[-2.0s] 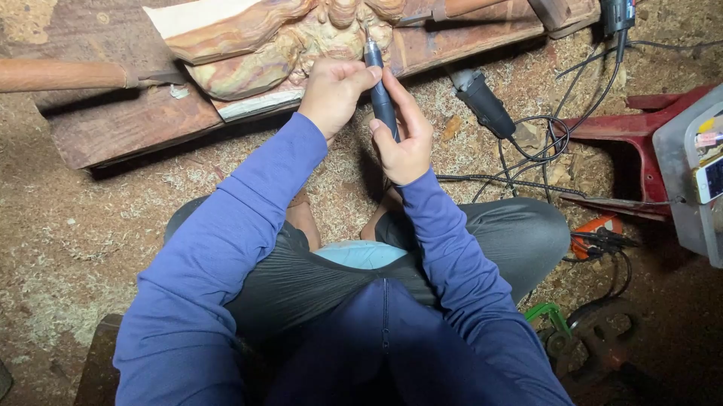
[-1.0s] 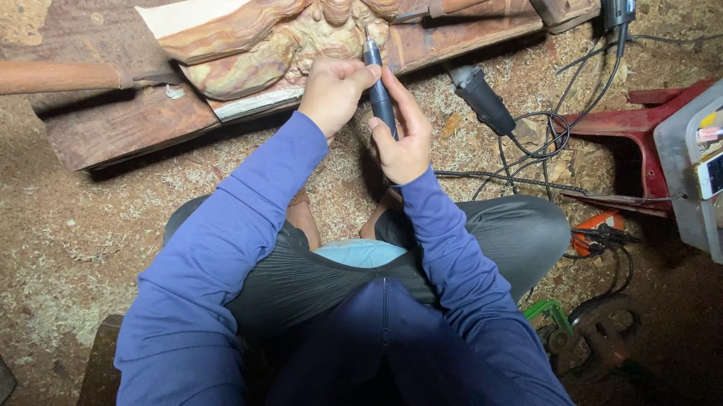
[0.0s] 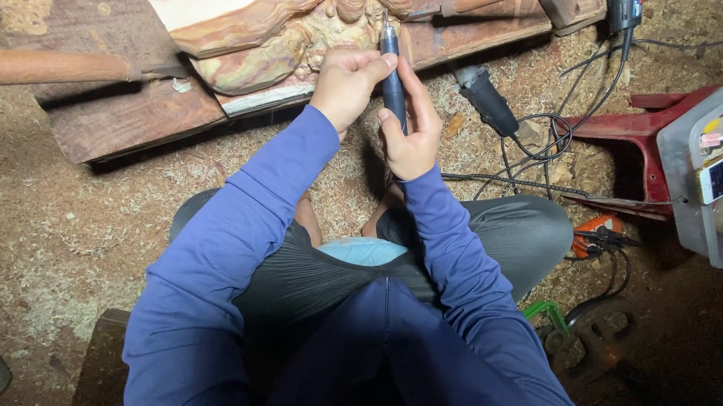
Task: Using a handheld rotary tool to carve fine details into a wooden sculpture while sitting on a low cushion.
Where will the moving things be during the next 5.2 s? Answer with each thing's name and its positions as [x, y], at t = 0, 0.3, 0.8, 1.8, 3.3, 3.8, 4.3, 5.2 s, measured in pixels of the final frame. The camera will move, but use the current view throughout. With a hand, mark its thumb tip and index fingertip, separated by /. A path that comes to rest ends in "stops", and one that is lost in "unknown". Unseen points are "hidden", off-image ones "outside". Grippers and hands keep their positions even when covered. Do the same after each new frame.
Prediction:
left hand: [395, 59]/[386, 86] [396, 61]/[381, 88] [396, 61]/[383, 87] [392, 63]/[377, 92] [388, 67]/[366, 94] [389, 69]/[372, 93] [391, 62]/[368, 89] [389, 63]/[365, 90]

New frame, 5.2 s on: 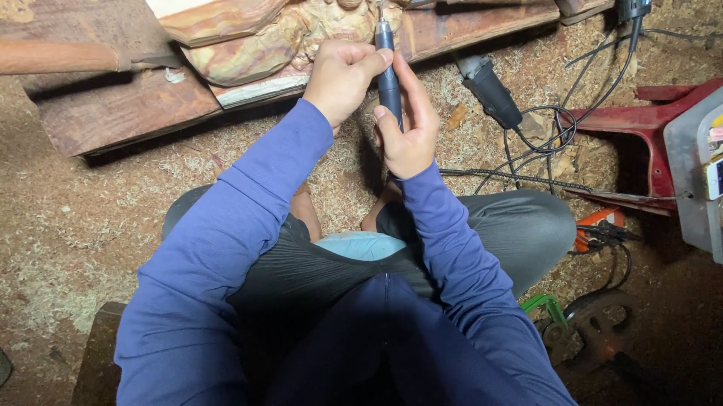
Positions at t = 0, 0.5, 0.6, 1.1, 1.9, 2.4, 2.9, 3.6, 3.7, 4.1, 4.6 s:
dark gray handheld rotary carving tool: [387, 74] [387, 75] [386, 75] [387, 76] [391, 76] [378, 122] [383, 86] [381, 74] stops
left hand: [390, 53]/[364, 82] [388, 54]/[365, 83] [388, 54]/[366, 83] [388, 57]/[362, 83] [395, 55]/[379, 86] [382, 111]/[383, 117] [388, 69]/[368, 101] [383, 55]/[361, 86] [383, 55]/[365, 85] [383, 55]/[368, 83] [383, 53]/[358, 83]
right hand: [380, 107]/[397, 59] [380, 108]/[397, 59] [380, 108]/[396, 59] [380, 107]/[397, 61] [384, 108]/[402, 59] [366, 154]/[393, 113] [374, 119]/[396, 71] [375, 111]/[394, 60] stops

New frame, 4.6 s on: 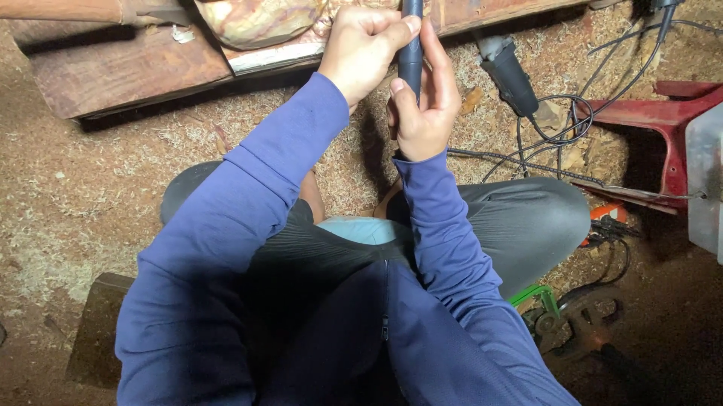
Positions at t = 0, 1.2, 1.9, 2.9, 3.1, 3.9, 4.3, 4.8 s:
dark gray handheld rotary carving tool: [411, 43] [413, 37] [414, 41] [412, 43] [415, 59] stops
left hand: [416, 23]/[386, 55] [420, 14]/[398, 48] [421, 17]/[398, 52] [420, 21]/[397, 55] [421, 42]/[389, 70] [417, 33]/[411, 63] [413, 30]/[399, 58] [418, 34]/[398, 64]
right hand: [400, 82]/[428, 28] [399, 78]/[432, 23] [402, 82]/[433, 27] [401, 83]/[431, 28] [403, 94]/[433, 42] [401, 90]/[428, 37] stops

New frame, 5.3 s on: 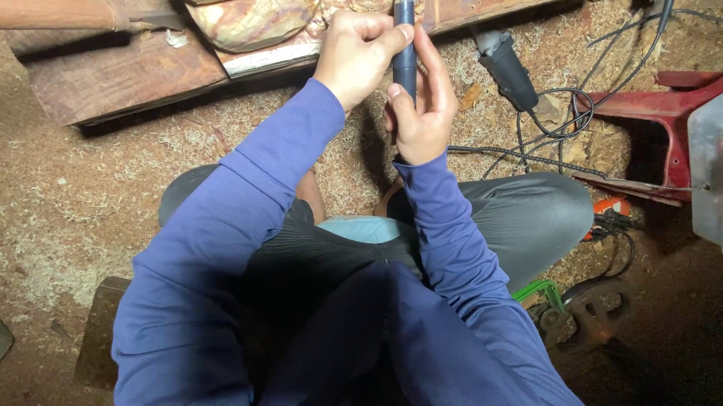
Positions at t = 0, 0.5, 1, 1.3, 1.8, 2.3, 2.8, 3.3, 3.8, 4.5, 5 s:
dark gray handheld rotary carving tool: [404, 48] [403, 55] [387, 82] [366, 61] [366, 51] [354, 38] [351, 36] [352, 39] [347, 39] [377, 95] [363, 62]
left hand: [410, 30]/[384, 59] [408, 34]/[392, 67] [392, 68]/[390, 85] [366, 37]/[336, 72] [365, 26]/[336, 68] [351, 8]/[327, 59] [346, 6]/[329, 53] [345, 8]/[341, 51] [342, 9]/[338, 53] [379, 75]/[352, 102] [364, 40]/[339, 77]
right hand: [395, 87]/[420, 30] [395, 91]/[418, 36] [379, 116]/[406, 65] [361, 99]/[379, 44] [360, 89]/[376, 32] [350, 81]/[362, 14] [350, 77]/[355, 9] [353, 79]/[353, 10] [351, 81]/[350, 11] [370, 125]/[388, 81] [359, 96]/[374, 44]

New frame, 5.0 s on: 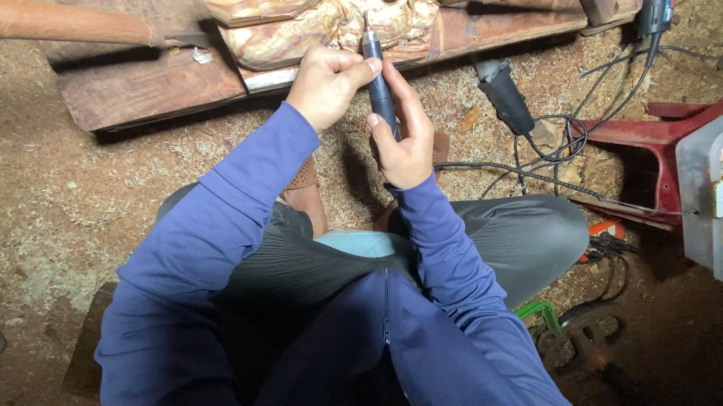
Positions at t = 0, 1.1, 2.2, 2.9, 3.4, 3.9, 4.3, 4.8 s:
dark gray handheld rotary carving tool: [377, 83] [377, 80] [377, 77] [414, 138] [383, 81] stops
left hand: [379, 63]/[355, 96] [378, 61]/[355, 92] [380, 56]/[355, 89] [421, 121]/[416, 137] [388, 58]/[372, 96] [386, 54]/[371, 92] [385, 53]/[376, 90] [385, 57]/[368, 96]
right hand: [373, 114]/[389, 68] [372, 112]/[387, 63] [371, 109]/[388, 59] [407, 166]/[432, 125] [377, 115]/[392, 64] [375, 109]/[390, 58] [375, 109]/[390, 58] [375, 111]/[390, 65]

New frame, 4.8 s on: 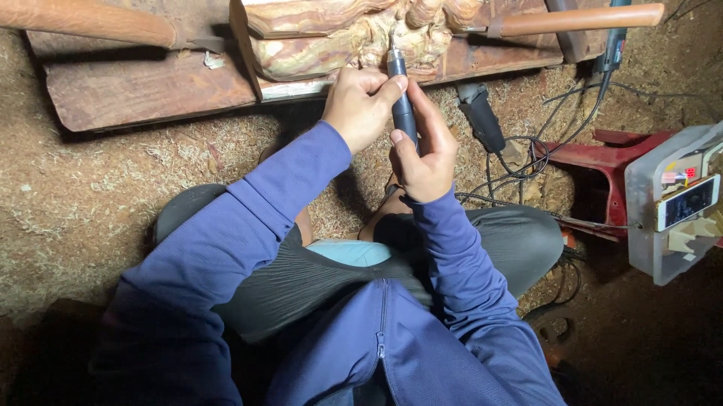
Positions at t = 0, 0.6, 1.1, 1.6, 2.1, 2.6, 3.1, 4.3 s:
dark gray handheld rotary carving tool: [401, 99] [400, 101] [416, 129] [406, 105] [405, 112] [444, 105] [440, 114] [423, 117]
left hand: [404, 78]/[386, 113] [402, 79]/[385, 112] [414, 113]/[413, 128] [402, 87]/[400, 104] [399, 90]/[396, 103] [445, 85]/[442, 100] [442, 96]/[438, 108] [426, 102]/[425, 110]
right hand: [396, 129]/[413, 86] [396, 132]/[412, 88] [409, 157]/[431, 116] [405, 134]/[417, 88] [407, 143]/[420, 98] [440, 132]/[461, 92] [434, 137]/[456, 100] [418, 137]/[438, 102]

